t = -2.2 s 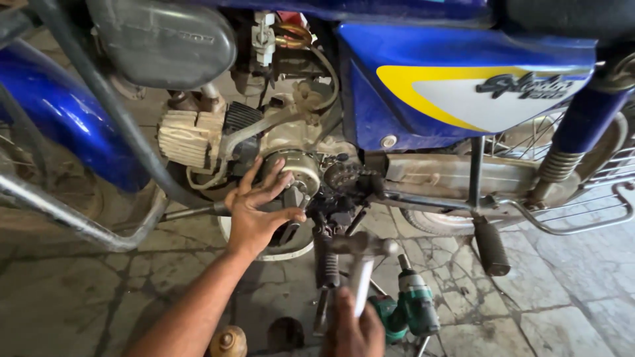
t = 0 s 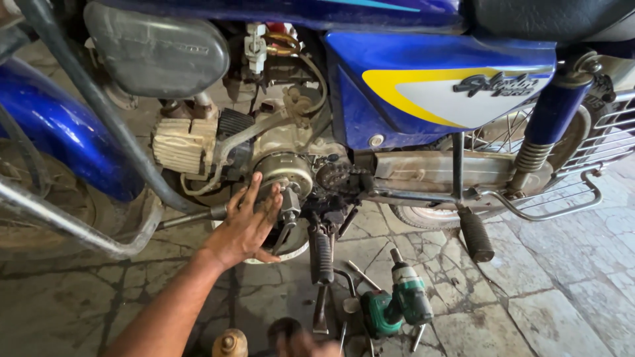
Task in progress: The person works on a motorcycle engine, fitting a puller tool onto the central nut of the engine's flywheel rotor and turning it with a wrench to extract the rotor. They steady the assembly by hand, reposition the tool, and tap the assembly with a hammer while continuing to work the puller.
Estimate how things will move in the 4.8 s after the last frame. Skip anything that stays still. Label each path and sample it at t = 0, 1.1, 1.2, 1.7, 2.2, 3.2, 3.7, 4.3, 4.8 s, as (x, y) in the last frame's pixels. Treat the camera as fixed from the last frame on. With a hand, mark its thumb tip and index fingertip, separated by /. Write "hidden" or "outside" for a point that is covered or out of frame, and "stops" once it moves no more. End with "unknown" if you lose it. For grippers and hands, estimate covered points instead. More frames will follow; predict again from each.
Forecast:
long-handled rotor holding wrench: (218, 212) (218, 212) (218, 212) (218, 212) (222, 208) (218, 207) (233, 204) (228, 209) (228, 209)
left hand: (276, 268)/(277, 199) (290, 248)/(284, 186) (293, 243)/(286, 185) (290, 221)/(242, 178) (239, 195)/(223, 214) (272, 197)/(271, 203) (249, 214)/(211, 229) (292, 226)/(286, 234) (297, 210)/(296, 236)
right hand: (297, 344)/(309, 347) (301, 188)/(315, 199) (304, 183)/(319, 196) (313, 160)/(330, 176) (316, 163)/(325, 174) (312, 166)/(330, 183) (313, 165)/(330, 180) (310, 168)/(324, 184) (309, 166)/(317, 188)

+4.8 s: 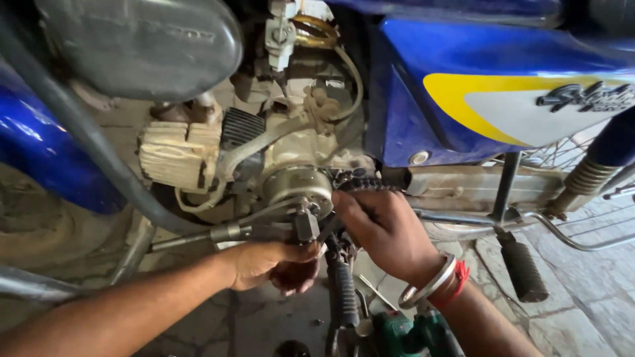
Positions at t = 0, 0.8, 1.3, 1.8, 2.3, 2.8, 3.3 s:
ball-peen hammer: hidden hidden hidden outside (303, 111) (299, 175) (321, 212)
flywheel puller with sliding T-bar: (307, 227) (305, 223) (310, 221) (303, 222) (301, 223) (293, 225) (291, 230)
left hand: (314, 245)/(311, 274) (311, 232)/(317, 248) (315, 231)/(320, 243) (311, 228)/(312, 244) (311, 231)/(301, 247) (310, 236)/(296, 247) (314, 240)/(305, 248)

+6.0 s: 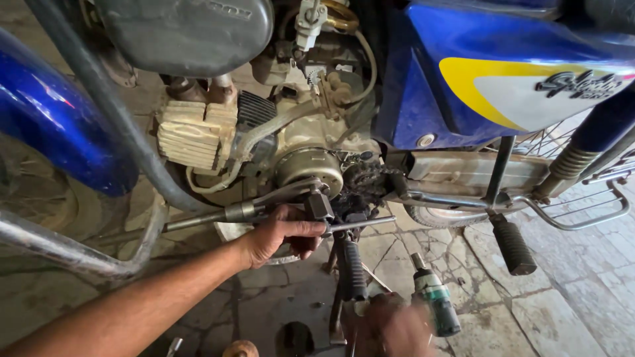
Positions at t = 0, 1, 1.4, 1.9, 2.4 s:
flywheel puller with sliding T-bar: (319, 208) (315, 202) (317, 208) (315, 218) (328, 254)
left hand: (319, 226)/(315, 243) (302, 207)/(305, 222) (296, 210)/(290, 231) (278, 217)/(268, 214) (296, 214)/(264, 185)
right hand: (377, 306)/(404, 284) (302, 227)/(334, 185) (301, 226)/(338, 191) (343, 200)/(320, 216) (348, 246)/(320, 275)

